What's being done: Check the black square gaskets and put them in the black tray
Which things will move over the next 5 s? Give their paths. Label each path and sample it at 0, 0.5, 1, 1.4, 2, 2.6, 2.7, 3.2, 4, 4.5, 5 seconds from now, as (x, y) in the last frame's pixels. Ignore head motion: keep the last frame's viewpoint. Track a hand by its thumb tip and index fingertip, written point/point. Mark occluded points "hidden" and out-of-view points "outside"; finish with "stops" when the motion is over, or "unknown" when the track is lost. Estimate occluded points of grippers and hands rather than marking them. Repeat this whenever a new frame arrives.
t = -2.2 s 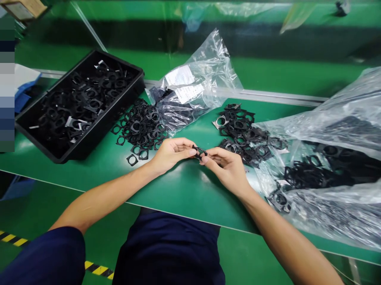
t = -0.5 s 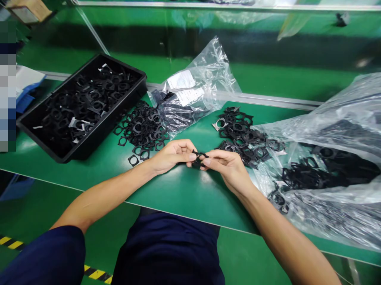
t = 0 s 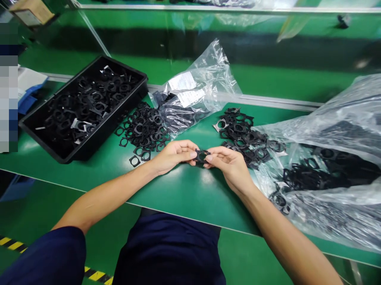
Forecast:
right hand: (205, 157)/(206, 153) (204, 154)/(204, 151) (200, 160)/(204, 150) (201, 157)/(203, 159) (204, 155)/(204, 160) stops

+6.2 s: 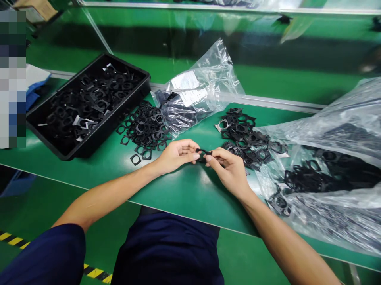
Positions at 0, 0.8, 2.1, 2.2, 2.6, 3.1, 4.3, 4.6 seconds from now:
right hand: (204, 155)/(207, 162) (205, 155)/(208, 161) (211, 154)/(204, 151) (211, 155)/(204, 151) (207, 157)/(204, 157) stops

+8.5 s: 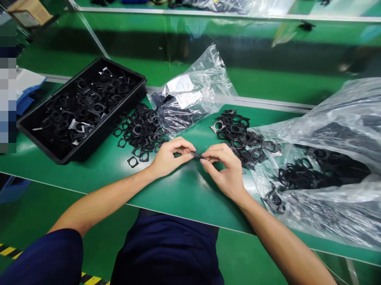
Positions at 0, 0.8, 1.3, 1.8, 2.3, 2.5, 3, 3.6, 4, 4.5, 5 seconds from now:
left hand: (194, 154)/(194, 151) (198, 155)/(192, 153) (198, 155)/(197, 155) (197, 162)/(194, 161) (197, 159)/(196, 157) (197, 159)/(197, 158) (197, 159)/(195, 156) (197, 154)/(193, 150) (196, 152)/(191, 148) (193, 145)/(194, 144) (197, 158)/(198, 148)

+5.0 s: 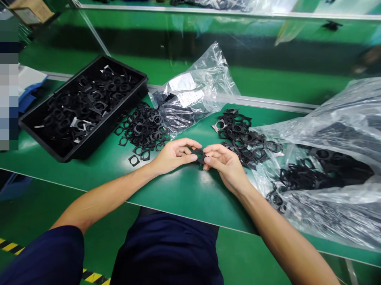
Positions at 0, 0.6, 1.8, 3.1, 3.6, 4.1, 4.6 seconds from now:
black square gasket assembly: (199, 156) (199, 158) (201, 156) (165, 114) hidden hidden hidden
left hand: (199, 157)/(200, 148) (200, 158)/(195, 152) (197, 154)/(197, 149) (162, 117)/(161, 111) (86, 84)/(89, 82) (166, 133)/(167, 133) (174, 123)/(182, 121)
right hand: (203, 157)/(204, 152) (202, 158)/(202, 153) (206, 151)/(208, 152) (227, 145)/(220, 147) (237, 134)/(232, 128) (239, 133)/(232, 133) (234, 137)/(222, 133)

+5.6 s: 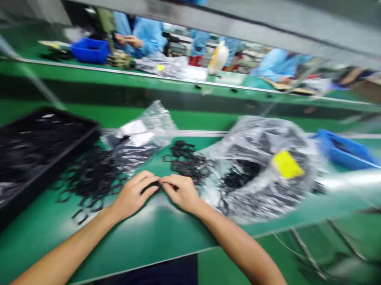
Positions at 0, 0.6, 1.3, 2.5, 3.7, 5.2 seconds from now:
black square gasket: (156, 183) (148, 181) (151, 175) (153, 179) (154, 180) (157, 182)
black square gasket with tabs: hidden (157, 192) (161, 174) (156, 181) (158, 182) (160, 181)
left hand: (157, 186)/(163, 182) (147, 179)/(150, 173) (148, 172)/(147, 170) (152, 176)/(153, 175) (153, 180)/(152, 175) (155, 184)/(154, 181)
right hand: (164, 184)/(157, 185) (160, 192)/(153, 190) (163, 178)/(162, 171) (156, 185)/(157, 175) (157, 182)/(157, 177) (160, 180)/(159, 177)

